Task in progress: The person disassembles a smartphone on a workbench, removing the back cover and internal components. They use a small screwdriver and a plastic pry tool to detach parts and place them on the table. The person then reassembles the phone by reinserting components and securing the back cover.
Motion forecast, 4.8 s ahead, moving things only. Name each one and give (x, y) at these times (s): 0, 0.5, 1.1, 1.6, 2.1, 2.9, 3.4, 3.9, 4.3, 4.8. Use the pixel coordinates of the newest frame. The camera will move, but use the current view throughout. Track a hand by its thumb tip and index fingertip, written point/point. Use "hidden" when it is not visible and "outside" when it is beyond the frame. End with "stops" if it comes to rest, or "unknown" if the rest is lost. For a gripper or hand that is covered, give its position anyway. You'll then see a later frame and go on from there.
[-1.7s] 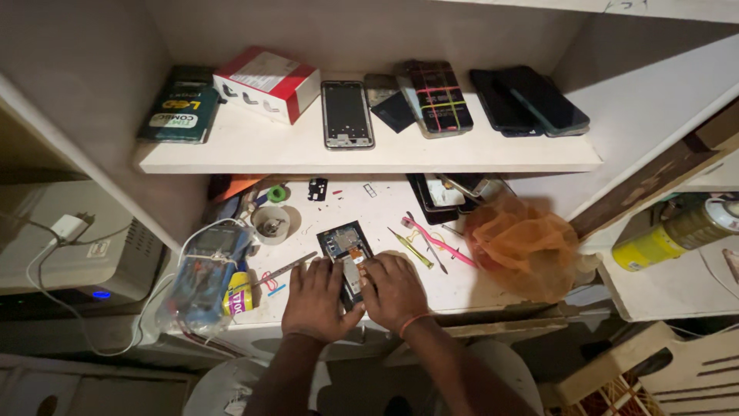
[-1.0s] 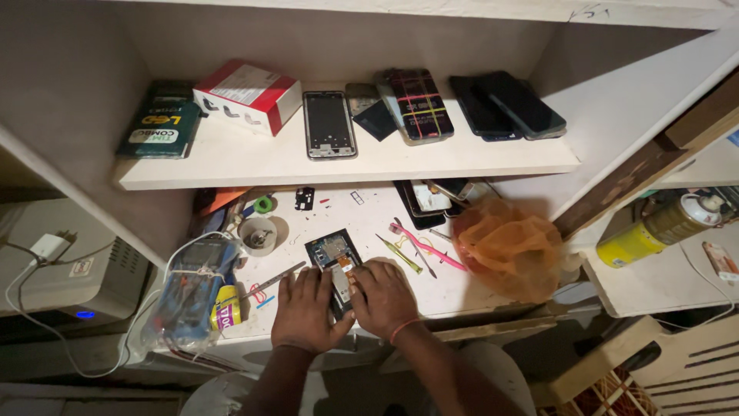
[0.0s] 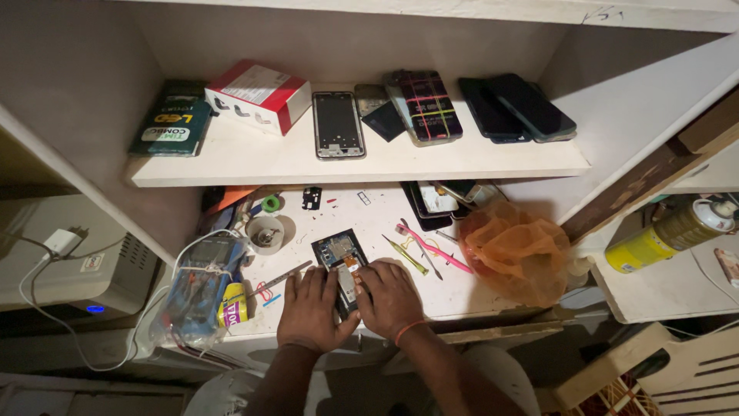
dark blue phone back cover: hidden hidden hidden hidden (494, 113) (492, 112) (491, 139) (496, 164) (499, 188) (474, 223)
stack of dark smartphones: (520, 109) (520, 109) (520, 109) (507, 95) (523, 77) (544, 106) stops
right hand: (360, 288)/(360, 272) (359, 290)/(361, 272) (439, 203)/(440, 222) (500, 112)/(513, 116) (537, 92)/(549, 90) (507, 144)/(507, 146) (486, 192)/(497, 177) (511, 207)/(504, 202) (523, 244)/(513, 233) (507, 293)/(491, 278)

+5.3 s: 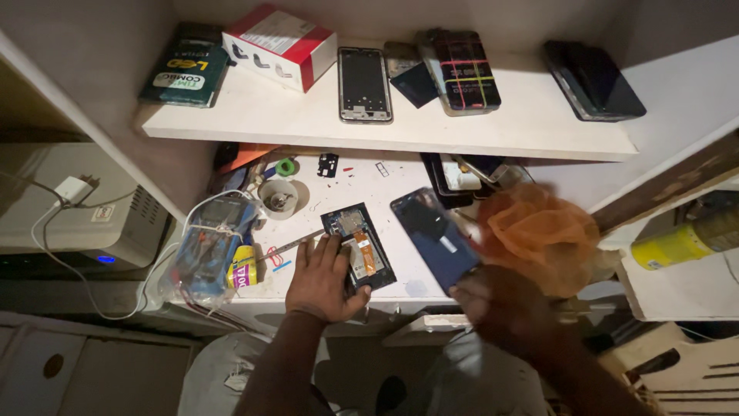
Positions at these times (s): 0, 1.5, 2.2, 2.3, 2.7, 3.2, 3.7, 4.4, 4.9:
dark blue phone back cover: (438, 240) (413, 242) stops
right hand: (462, 300)/(462, 295) (419, 248)/(422, 227) (440, 217)/(442, 220) (444, 217)/(444, 218) (418, 239)/(422, 220) (419, 238)/(434, 220) (427, 235)/(436, 226) (435, 238)/(432, 233) (444, 235)/(442, 232)

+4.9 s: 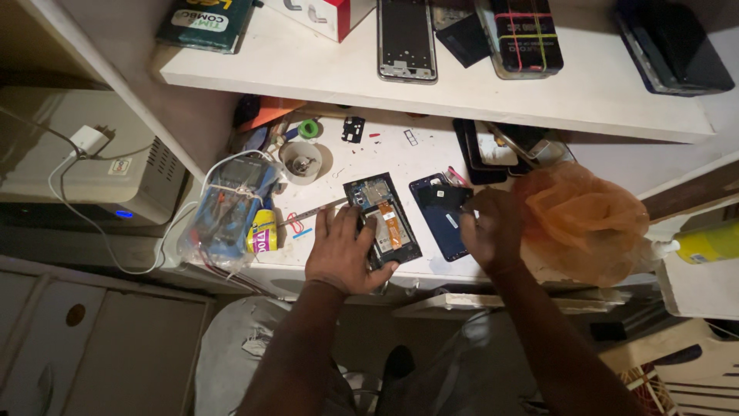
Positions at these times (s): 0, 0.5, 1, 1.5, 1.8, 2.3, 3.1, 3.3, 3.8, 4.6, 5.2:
black motherboard cover plate: (449, 198) (456, 191) (454, 181) (451, 190) (451, 192) (454, 191) (451, 184) (458, 171) (361, 191) stops
right hand: (471, 212)/(470, 208) (459, 198)/(462, 196) (461, 188)/(460, 183) (476, 193)/(472, 194) (464, 204)/(466, 194) (464, 203)/(465, 198) (461, 193)/(462, 184) (468, 179)/(468, 170) (376, 200)/(361, 191) (387, 205)/(372, 182) (383, 202)/(371, 186)

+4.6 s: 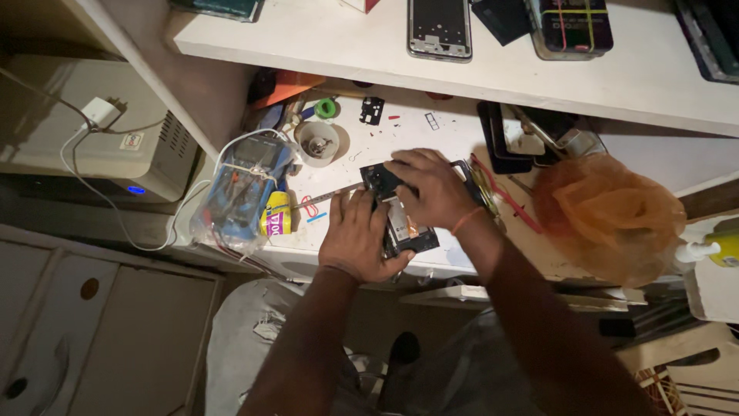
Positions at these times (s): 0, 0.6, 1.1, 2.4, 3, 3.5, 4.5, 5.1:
right hand: (403, 191)/(389, 167) (399, 188)/(387, 171) (400, 190)/(386, 175) (398, 170)/(404, 170) (402, 162)/(401, 166) (396, 161)/(402, 165) (405, 163)/(405, 161) (403, 161)/(405, 161)

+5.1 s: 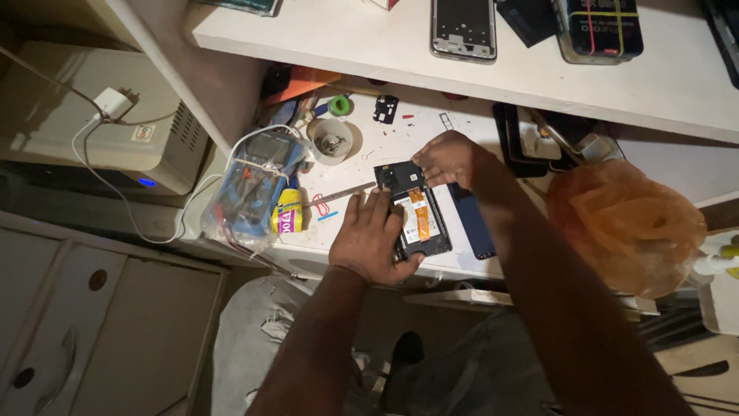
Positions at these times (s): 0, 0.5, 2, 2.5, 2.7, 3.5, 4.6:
opened smartphone with orange flex cable: (412, 210) (412, 210) (412, 210) (412, 210) (412, 210) (412, 210) (434, 220)
black motherboard cover plate: (400, 177) (399, 175) (399, 176) (398, 176) (397, 177) (395, 175) (437, 179)
left hand: (418, 257)/(395, 207) (420, 257)/(397, 207) (421, 255)/(397, 207) (421, 255)/(397, 208) (421, 255)/(398, 208) (418, 254)/(395, 205) (403, 218)/(384, 171)
right hand: (414, 161)/(416, 160) (416, 168)/(412, 157) (408, 166)/(418, 159) (409, 167)/(421, 165) (417, 176)/(415, 175) (417, 163)/(427, 178) (453, 182)/(448, 182)

